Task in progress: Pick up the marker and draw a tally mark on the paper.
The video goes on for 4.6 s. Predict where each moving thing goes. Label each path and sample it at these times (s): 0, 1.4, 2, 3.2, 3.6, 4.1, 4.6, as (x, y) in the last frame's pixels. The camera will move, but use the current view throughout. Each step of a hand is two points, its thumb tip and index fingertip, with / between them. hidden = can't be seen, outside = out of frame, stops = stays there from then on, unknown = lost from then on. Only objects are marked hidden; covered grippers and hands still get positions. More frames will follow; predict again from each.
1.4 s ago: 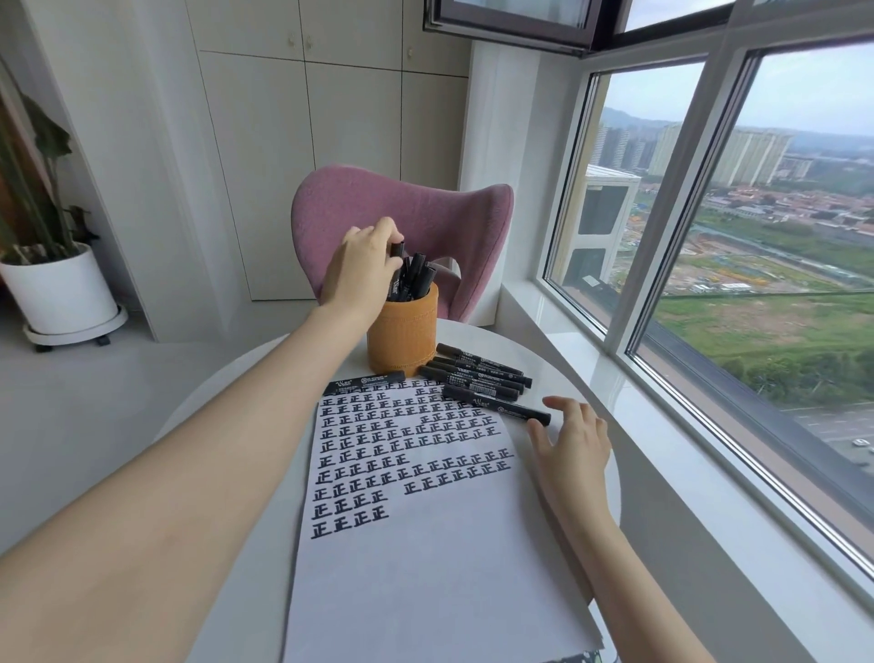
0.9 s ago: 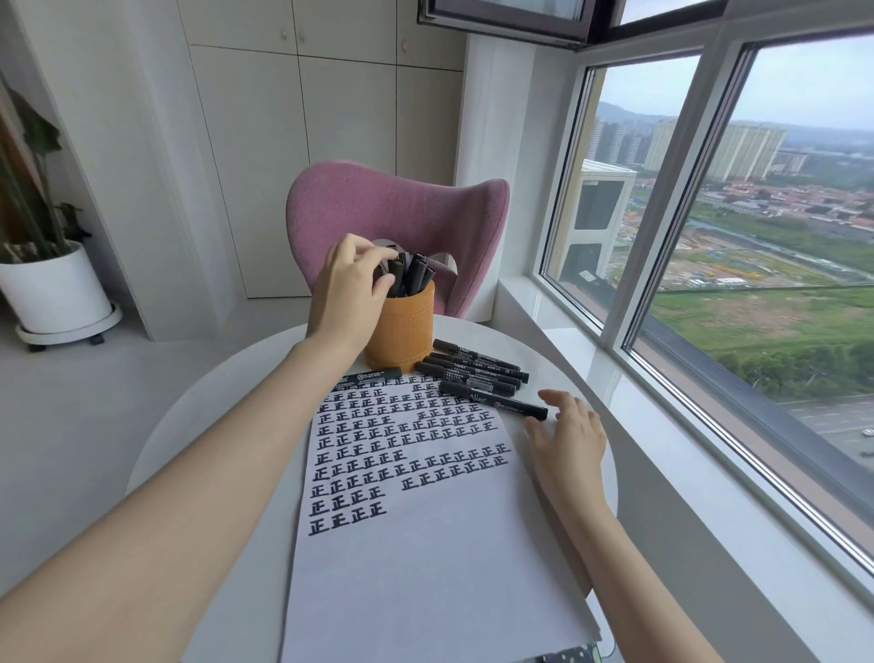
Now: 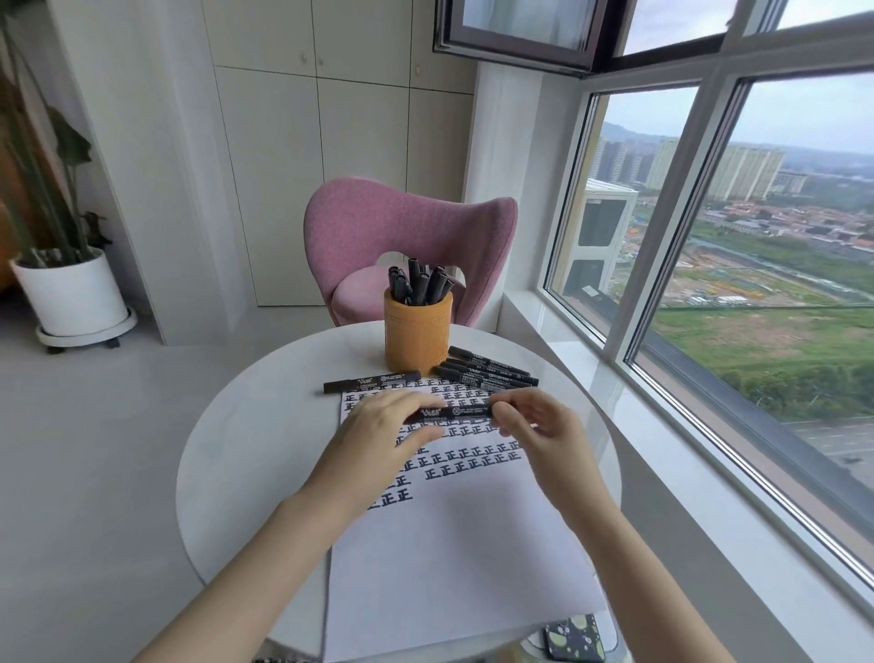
black marker: (451, 411) (481, 426) (474, 446) stops
left hand: (445, 426)/(447, 393) (359, 437)/(385, 436) (362, 450)/(361, 447) (366, 456)/(368, 454) stops
right hand: (494, 406)/(488, 405) (464, 413)/(437, 420) (440, 442)/(462, 476) (440, 447)/(464, 470) stops

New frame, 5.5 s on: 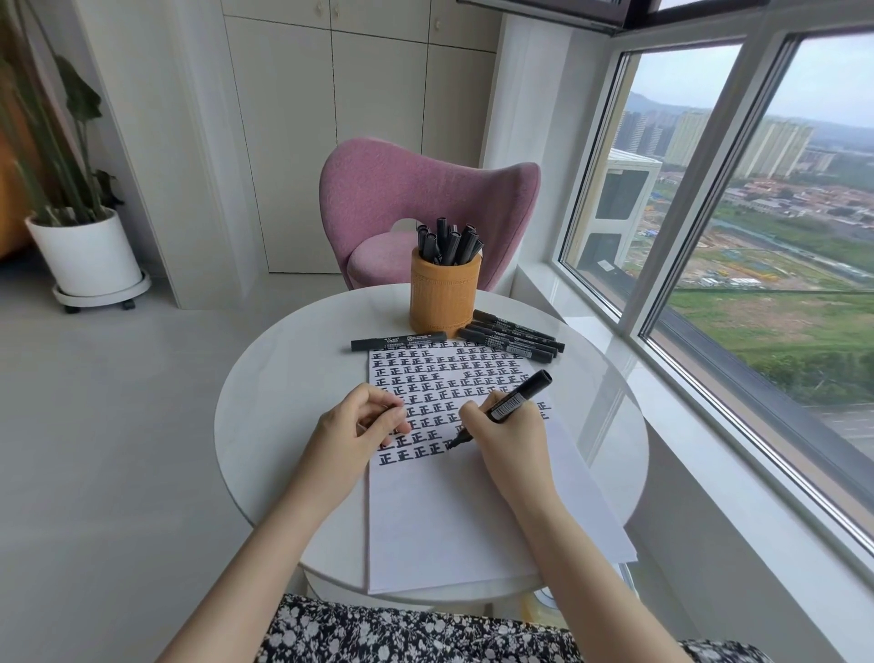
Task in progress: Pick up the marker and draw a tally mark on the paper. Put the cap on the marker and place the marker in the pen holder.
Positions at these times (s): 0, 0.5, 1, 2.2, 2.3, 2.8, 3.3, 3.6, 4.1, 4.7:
black marker: (501, 409) (498, 408) (503, 407) (507, 384) (505, 387) (487, 390) (478, 365) (421, 264) (429, 226) (439, 243)
black marker cap: hidden hidden hidden (413, 403) (416, 404) (428, 409) (431, 366) (379, 252) (406, 198) hidden
left hand: (400, 409)/(400, 408) (399, 410)/(401, 409) (400, 411)/(400, 409) (431, 413)/(420, 395) (436, 414)/(423, 395) (454, 417)/(440, 408) (427, 366)/(435, 355) (390, 251)/(379, 238) (411, 202)/(411, 177) (440, 234)/(446, 216)
right hand: (469, 410)/(493, 424) (465, 410)/(488, 428) (473, 413)/(501, 424) (478, 361)/(510, 392) (473, 367)/(509, 396) (463, 386)/(498, 407) (478, 332)/(480, 370) (528, 351)/(520, 359) (527, 362)/(518, 362) (539, 355)/(528, 349)

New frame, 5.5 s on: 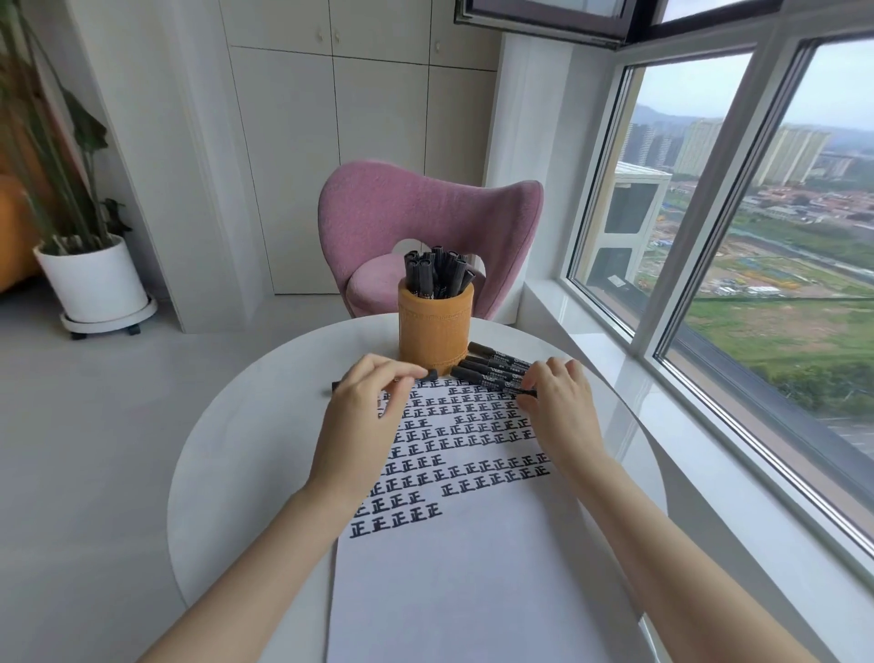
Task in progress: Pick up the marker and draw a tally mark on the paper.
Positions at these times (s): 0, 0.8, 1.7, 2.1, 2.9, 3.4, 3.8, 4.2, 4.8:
black marker: (497, 384) (473, 418) (470, 434) (469, 457) (505, 462) (501, 464) (504, 463) stops
black marker cap: (464, 373) (433, 408) (415, 459) (391, 472) (369, 459) stops
left hand: (408, 378)/(427, 374) (440, 441)/(439, 388) (457, 449)/(457, 460) (445, 467)/(435, 461) (390, 454)/(392, 451) stops
right hand: (523, 391)/(529, 380) (490, 413)/(487, 418) (452, 415)/(465, 451) (447, 436)/(474, 456) (467, 459)/(495, 487) (462, 455)/(492, 483) (473, 460)/(504, 481) stops

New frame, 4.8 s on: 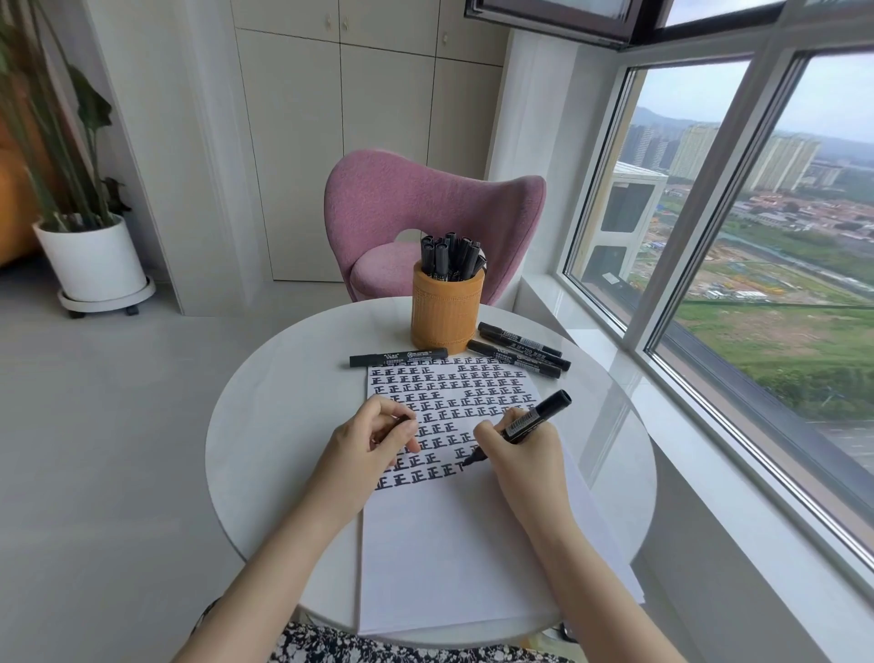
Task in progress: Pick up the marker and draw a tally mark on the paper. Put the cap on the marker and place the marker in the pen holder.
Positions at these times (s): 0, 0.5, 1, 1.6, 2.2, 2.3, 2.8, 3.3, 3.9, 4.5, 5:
black marker: (518, 428) (518, 428) (511, 430) (511, 431) (520, 428) (520, 428) (526, 409) (470, 403) (478, 386) (440, 227) (448, 253)
black marker cap: (391, 427) (391, 427) (389, 427) (390, 427) (391, 426) (391, 426) (403, 421) (413, 426) (423, 398) (413, 206) hidden
left hand: (413, 420)/(413, 420) (412, 420)/(412, 422) (412, 421)/(412, 422) (412, 422)/(412, 423) (412, 423)/(414, 423) (411, 423)/(413, 422) (428, 427)/(410, 407) (445, 434)/(424, 417) (446, 407)/(442, 395) (426, 218)/(422, 199) (446, 231)/(454, 191)
right hand: (483, 428)/(509, 443) (487, 429)/(514, 443) (477, 427)/(506, 445) (474, 430)/(501, 447) (489, 436)/(515, 443) (489, 435)/(514, 443) (495, 381)/(491, 420) (445, 381)/(474, 425) (452, 366)/(486, 410) (550, 361)/(528, 377) (554, 365)/(540, 373)

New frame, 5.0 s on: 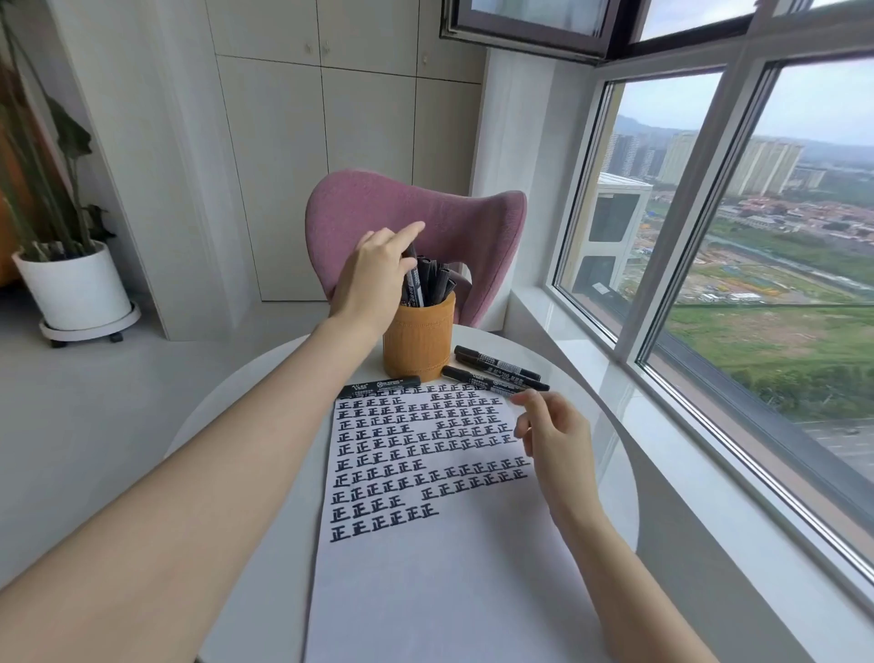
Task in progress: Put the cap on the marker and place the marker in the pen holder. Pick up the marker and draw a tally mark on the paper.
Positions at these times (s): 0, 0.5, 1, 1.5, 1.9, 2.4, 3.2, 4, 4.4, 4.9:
black marker: (489, 384) (488, 383) (483, 383) (455, 384) (454, 420) (458, 451) (498, 454) (498, 464) stops
black marker cap: (456, 373) (454, 372) (455, 372) (427, 365) (408, 430) (403, 475) hidden (356, 473) stops
left hand: (409, 257)/(416, 215) (416, 261)/(421, 247) (401, 325)/(419, 323) (423, 411)/(424, 349) (429, 435)/(422, 419) (438, 465)/(454, 451) (372, 453)/(384, 451) (382, 464)/(380, 464) stops
right hand: (525, 394)/(511, 403) (512, 383)/(510, 364) (498, 387)/(506, 377) (472, 392)/(467, 394) (466, 394)/(468, 425) (431, 436)/(453, 466) (466, 424)/(464, 460) (464, 459)/(486, 479) (466, 460)/(487, 481) (466, 462)/(491, 490)

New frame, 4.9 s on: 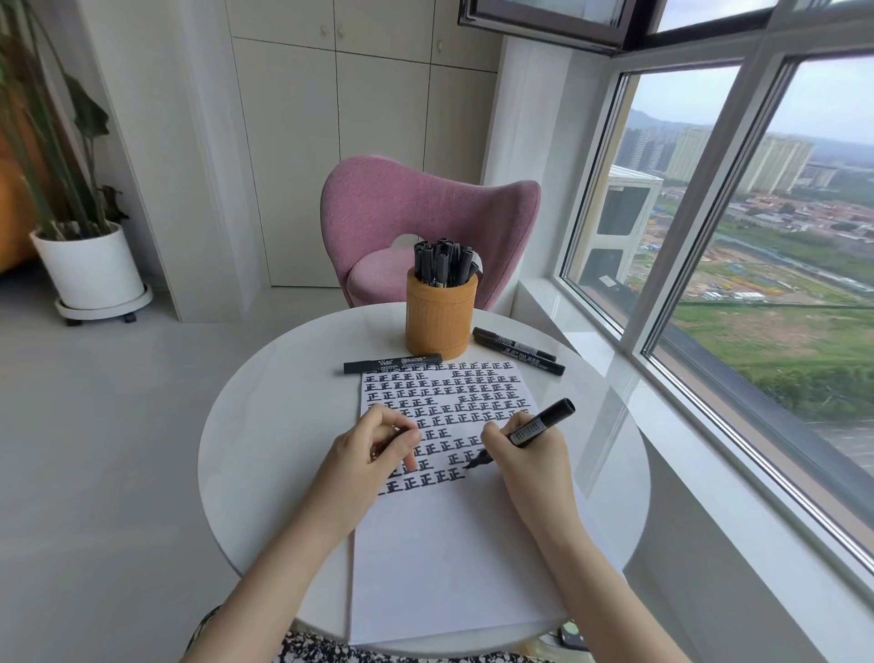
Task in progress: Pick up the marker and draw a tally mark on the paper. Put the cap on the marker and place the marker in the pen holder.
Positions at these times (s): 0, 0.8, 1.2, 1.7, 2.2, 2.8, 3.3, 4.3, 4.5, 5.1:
black marker: (522, 433) (522, 434) (527, 433) (520, 435) (523, 436) (526, 435) (529, 433) (495, 411) (488, 414) (488, 396)
black marker cap: (391, 439) (390, 439) (390, 439) (390, 440) (389, 439) (390, 439) (389, 439) (421, 432) (429, 431) (432, 407)
left hand: (415, 430)/(412, 433) (415, 431)/(412, 435) (415, 431)/(412, 435) (417, 432)/(414, 435) (416, 431)/(413, 434) (416, 432)/(414, 433) (415, 433)/(415, 433) (445, 439)/(431, 424) (455, 440)/(438, 431) (449, 408)/(447, 406)
right hand: (491, 431)/(514, 455) (493, 434)/(517, 449) (495, 434)/(514, 450) (488, 432)/(510, 451) (490, 436)/(513, 455) (494, 438)/(516, 450) (500, 436)/(522, 449) (468, 385)/(501, 426) (466, 397)/(502, 430) (461, 369)/(502, 413)

